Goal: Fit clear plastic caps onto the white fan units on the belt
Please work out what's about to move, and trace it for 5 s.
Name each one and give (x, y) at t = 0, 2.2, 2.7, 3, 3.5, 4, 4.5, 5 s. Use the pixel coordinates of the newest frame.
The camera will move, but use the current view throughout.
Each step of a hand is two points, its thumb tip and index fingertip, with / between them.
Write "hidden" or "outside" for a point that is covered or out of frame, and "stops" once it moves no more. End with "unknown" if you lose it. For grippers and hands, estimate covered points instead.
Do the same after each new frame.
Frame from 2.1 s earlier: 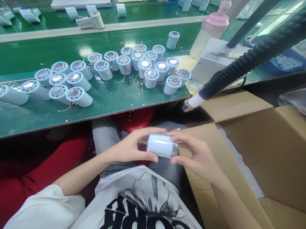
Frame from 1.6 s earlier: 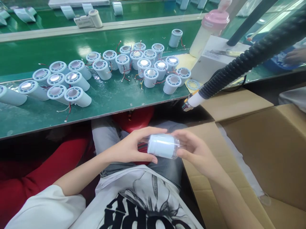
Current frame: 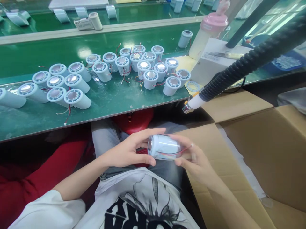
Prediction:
pale blue-white cylindrical fan unit: (163, 147) (182, 39) stops
pale blue-white cylindrical fan unit: (150, 80) (142, 86) (130, 93) (133, 122) (153, 148) (156, 142) (160, 142) (162, 145)
clear plastic cap: (168, 148) hidden hidden hidden (163, 140) (165, 143) (165, 143) (167, 147)
left hand: (157, 164)/(166, 132) (145, 97)/(148, 85) (140, 97)/(133, 89) (134, 106)/(143, 116) (157, 143)/(161, 143) (161, 155)/(159, 132) (161, 157)/(164, 132) (161, 163)/(169, 132)

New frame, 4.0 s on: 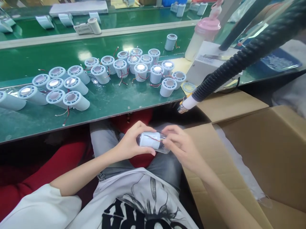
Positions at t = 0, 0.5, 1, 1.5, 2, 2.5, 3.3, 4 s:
pale blue-white cylindrical fan unit: (150, 141) (155, 142) (157, 145) (158, 146) (159, 146) (160, 149) (159, 146) (163, 150)
clear plastic cap: (161, 143) (161, 143) (163, 147) (164, 147) (164, 148) (166, 150) (164, 148) (168, 151)
left hand: (157, 155)/(156, 132) (157, 156)/(160, 133) (156, 162)/(164, 132) (154, 165)/(165, 133) (153, 166)/(167, 133) (153, 169)/(167, 135) (157, 159)/(163, 132) (158, 159)/(162, 126)
right hand: (161, 141)/(166, 150) (170, 142)/(169, 144) (165, 160)/(166, 141) (167, 156)/(168, 139) (170, 144)/(168, 140) (172, 135)/(164, 144) (167, 159)/(163, 144) (175, 153)/(166, 141)

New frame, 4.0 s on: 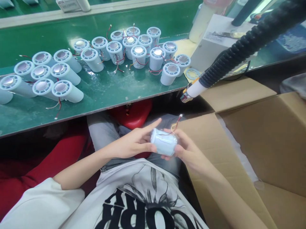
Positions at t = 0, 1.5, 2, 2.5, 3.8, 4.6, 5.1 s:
pale blue-white cylindrical fan unit: (164, 142) (185, 18) stops
pale blue-white cylindrical fan unit: (139, 56) (132, 55) (120, 69) (138, 129) (152, 134) (157, 140) (158, 142)
clear plastic cap: (169, 144) hidden hidden (230, 128) (161, 135) (163, 142) (164, 143)
left hand: (158, 152)/(162, 118) (125, 55)/(137, 48) (122, 74)/(124, 64) (145, 113)/(151, 120) (157, 148)/(160, 126) (155, 157)/(163, 126) (152, 161)/(165, 126)

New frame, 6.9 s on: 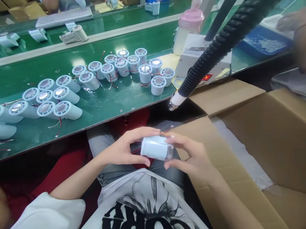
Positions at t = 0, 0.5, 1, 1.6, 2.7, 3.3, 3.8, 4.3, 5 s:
pale blue-white cylindrical fan unit: (155, 148) (155, 152) (154, 154) (154, 150) (144, 117) (134, 74) (126, 37) stops
pale blue-white cylindrical fan unit: hidden hidden hidden hidden (112, 97) (112, 97) (112, 100) (103, 105) (146, 144)
clear plastic cap: (162, 149) (160, 154) (159, 157) (158, 151) (219, 128) hidden hidden (216, 129) (157, 144)
left hand: (147, 167)/(159, 133) (145, 173)/(157, 139) (144, 174)/(156, 140) (146, 167)/(154, 137) (133, 112)/(139, 105) (133, 34)/(130, 32) (120, 97)/(113, 89) (100, 98)/(105, 99) (152, 157)/(152, 133)
right hand: (164, 165)/(165, 141) (165, 160)/(163, 141) (164, 143)/(159, 148) (166, 144)/(160, 145) (206, 122)/(196, 120) unknown

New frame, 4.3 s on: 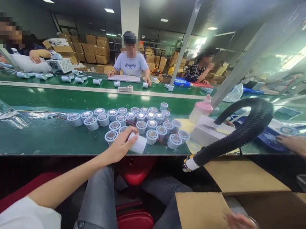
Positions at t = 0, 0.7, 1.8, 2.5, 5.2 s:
pale blue-white cylindrical fan unit: (137, 143) (159, 198) (164, 210) (164, 214) (169, 106)
clear plastic cap: (238, 216) (171, 204) (170, 214) (171, 218) hidden
left hand: (140, 140)/(140, 140) (164, 219)/(167, 187) outside/(172, 193) outside/(174, 196) (169, 102)/(165, 102)
right hand: (228, 210)/(211, 190) (170, 204)/(169, 214) outside/(174, 203) (177, 212)/(175, 206) unknown

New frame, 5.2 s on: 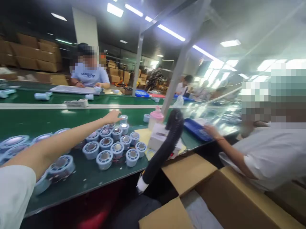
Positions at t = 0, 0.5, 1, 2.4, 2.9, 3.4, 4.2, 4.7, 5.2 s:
pale blue-white cylindrical fan unit: (104, 160) (107, 163) (76, 206) outside outside outside outside outside outside
left hand: (124, 119)/(121, 118) (104, 176)/(108, 163) (83, 190)/(86, 200) outside outside outside outside outside outside

